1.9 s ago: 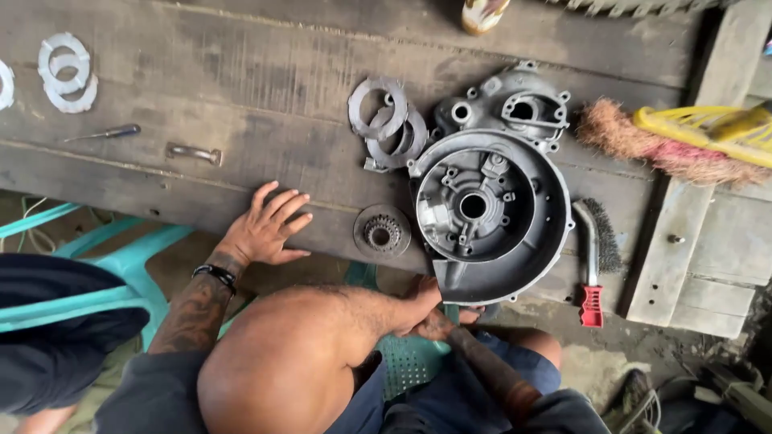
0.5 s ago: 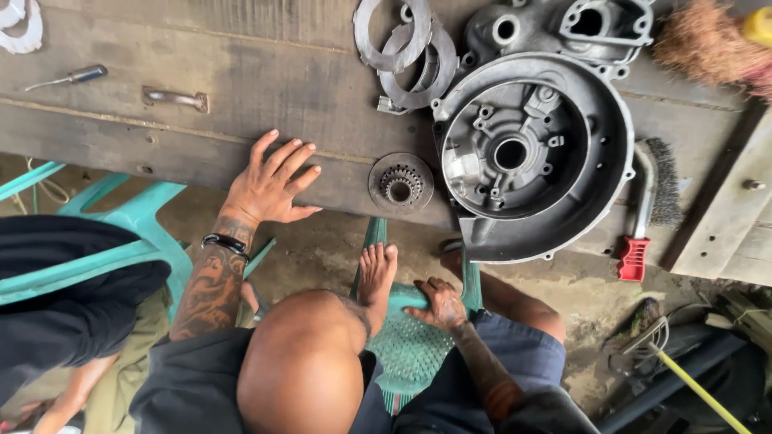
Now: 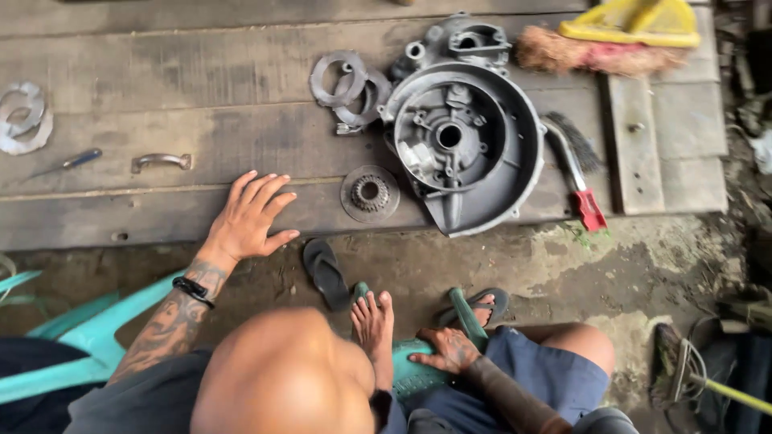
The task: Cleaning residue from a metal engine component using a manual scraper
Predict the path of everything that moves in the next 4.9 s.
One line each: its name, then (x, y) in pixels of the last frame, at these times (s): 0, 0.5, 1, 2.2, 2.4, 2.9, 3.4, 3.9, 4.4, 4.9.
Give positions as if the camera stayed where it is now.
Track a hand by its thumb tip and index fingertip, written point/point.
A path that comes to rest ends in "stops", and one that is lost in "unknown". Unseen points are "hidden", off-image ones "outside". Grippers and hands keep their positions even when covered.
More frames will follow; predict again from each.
round metal gear plate: (369, 194) (369, 194) (369, 194) (369, 194) (369, 194) (378, 191) (371, 175) (194, 247) (457, 328) (440, 299)
red-handled wire brush: (574, 169) (574, 169) (574, 169) (574, 169) (574, 169) (574, 169) (570, 149) (649, 259) (519, 354) (428, 374)
teal perforated plastic chair: (414, 371) (451, 404) (427, 384) (433, 366) (435, 354) (425, 376) stops
left hand: (299, 235)/(292, 195) (384, 199)/(372, 166) (282, 230)/(265, 183) (285, 239)/(266, 186) (286, 238)/(268, 183) (379, 206)/(377, 167) (365, 186)/(363, 162) (153, 287)/(166, 260) (441, 309)/(460, 300) (426, 289)/(435, 288)
right hand: (410, 356)/(418, 337) (476, 345)/(480, 332) (413, 365)/(417, 318) (401, 339)/(413, 322) (410, 327)/(418, 297) (565, 267)/(575, 259) (568, 187)/(587, 176) (622, 286)/(610, 277) (520, 376)/(509, 354) (442, 392)/(452, 383)

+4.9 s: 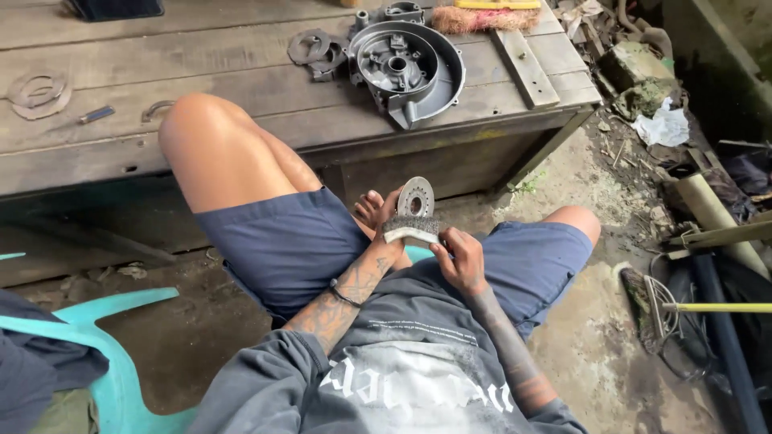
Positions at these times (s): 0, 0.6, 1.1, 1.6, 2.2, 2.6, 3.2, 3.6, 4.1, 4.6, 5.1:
round metal gear plate: (416, 203) (397, 193) (399, 197) (397, 191) (396, 192) (395, 194) (400, 197) (402, 194) (403, 195) (405, 197) (410, 196)
red-handled wire brush: (416, 233) (420, 187) (427, 200) (413, 199) (418, 201) (414, 192) (412, 212) (416, 202) stops
left hand: (402, 189)/(409, 190) (389, 178)/(394, 188) (386, 180)/(387, 189) (382, 176)/(388, 182) (380, 174)/(389, 184) (385, 179)/(392, 179) (389, 180)/(396, 177) (390, 183)/(397, 184) stops
right hand: (431, 246)/(439, 245) (433, 215)/(438, 229) (444, 210)/(442, 226) (427, 213)/(431, 230) (431, 209)/(432, 224) (429, 212)/(432, 228) (426, 215)/(431, 227) (431, 213)/(435, 224) stops

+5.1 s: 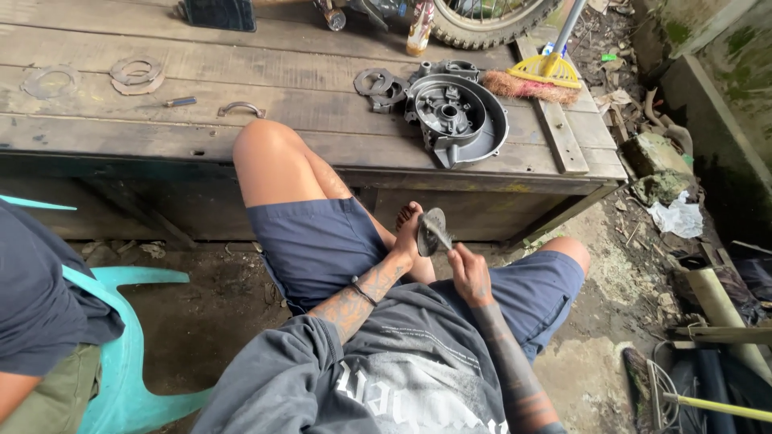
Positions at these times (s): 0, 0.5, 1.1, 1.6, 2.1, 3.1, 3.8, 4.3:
round metal gear plate: (431, 231) (427, 231) (423, 232) (428, 227) (423, 226) (434, 233) (457, 269) (458, 272)
red-handled wire brush: (443, 237) (437, 241) (436, 243) (434, 247) (439, 230) (452, 245) (484, 254) (490, 259)
left hand: (419, 212)/(421, 219) (416, 216)/(416, 223) (418, 214)/(421, 219) (422, 214)/(422, 210) (411, 212)/(410, 220) (421, 209)/(429, 208) (450, 241)/(462, 248) (444, 247)/(456, 254)
right hand: (455, 248)/(455, 261) (450, 249)/(451, 264) (442, 254)/(446, 268) (450, 261)/(448, 278) (450, 252)/(449, 274) (461, 266)/(455, 280) (490, 273)/(474, 288) (495, 277)/(476, 290)

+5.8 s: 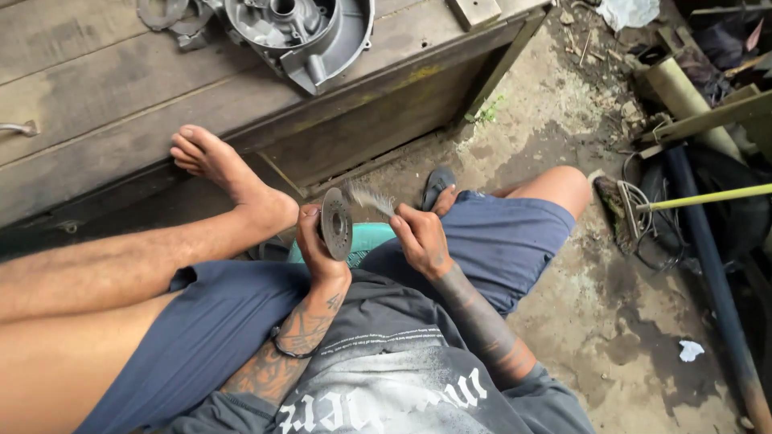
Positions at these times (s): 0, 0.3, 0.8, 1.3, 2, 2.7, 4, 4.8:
round metal gear plate: (337, 224) (336, 228) (349, 207) (358, 183) (342, 152) (350, 158) stops
red-handled wire brush: (378, 203) (382, 196) (370, 202) (390, 185) (373, 141) (396, 141) (370, 171) (369, 177)
left hand: (313, 212)/(323, 225) (314, 213)/(325, 231) (325, 193)/(336, 207) (337, 173)/(347, 187) (323, 130)/(334, 144) (330, 143)/(342, 154) (322, 147)/(339, 150) (324, 146)/(332, 160)
right hand: (395, 216)/(404, 235) (394, 211)/(406, 228) (381, 215)/(387, 232) (407, 197)/(401, 221) (384, 167)/(389, 189) (407, 162)/(406, 191) (385, 171)/(388, 202) (393, 178)/(389, 202)

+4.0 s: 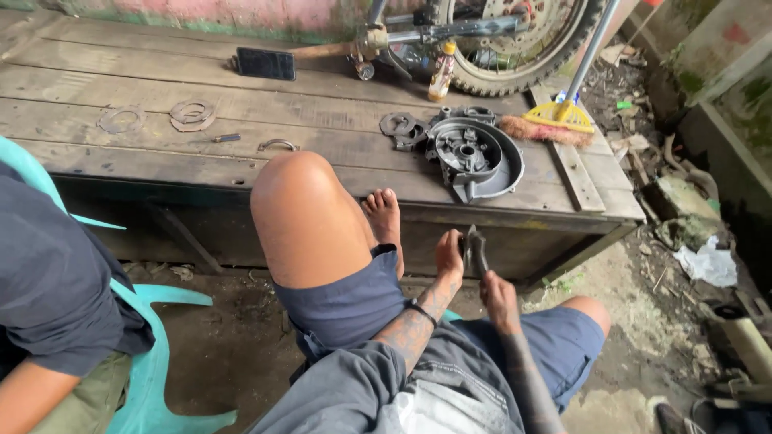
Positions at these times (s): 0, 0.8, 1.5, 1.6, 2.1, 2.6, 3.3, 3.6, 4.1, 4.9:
round metal gear plate: (469, 247) (469, 248) (468, 246) (469, 250) (464, 247) (463, 245) (459, 242) (474, 254) (475, 257) (479, 263)
red-handled wire brush: (481, 259) (478, 263) (484, 257) (476, 267) (472, 263) (515, 253) (499, 276) (495, 273) (489, 271) (496, 266)
left hand: (457, 227)/(464, 236) (457, 228)/(458, 239) (458, 235)/(466, 242) (455, 230)/(467, 237) (458, 226)/(464, 237) (453, 227)/(459, 236) (443, 225)/(451, 225) (466, 233)/(472, 241) (472, 238)/(475, 249) (477, 245)/(481, 255)
right hand: (494, 263)/(484, 288) (498, 270)/(485, 289) (495, 270)/(490, 295) (486, 276)/(481, 293) (483, 271)/(480, 290) (514, 269)/(500, 290) (508, 293)/(510, 320) (507, 288)/(501, 307) (493, 290)/(490, 308) (498, 288)/(494, 304)

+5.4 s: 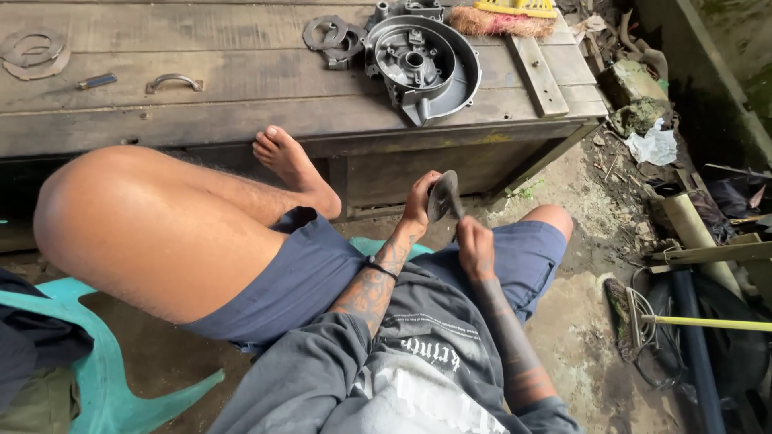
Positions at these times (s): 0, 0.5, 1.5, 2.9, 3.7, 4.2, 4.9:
red-handled wire brush: (456, 203) (453, 213) (454, 207) (459, 192) (454, 196) (441, 206) (452, 184)
right hand: (458, 221)/(456, 240) (457, 222)/(454, 243) (465, 216)/(457, 238) (467, 213)/(459, 236) (462, 210)/(454, 236) (456, 211)/(450, 235) (463, 203)/(454, 232)

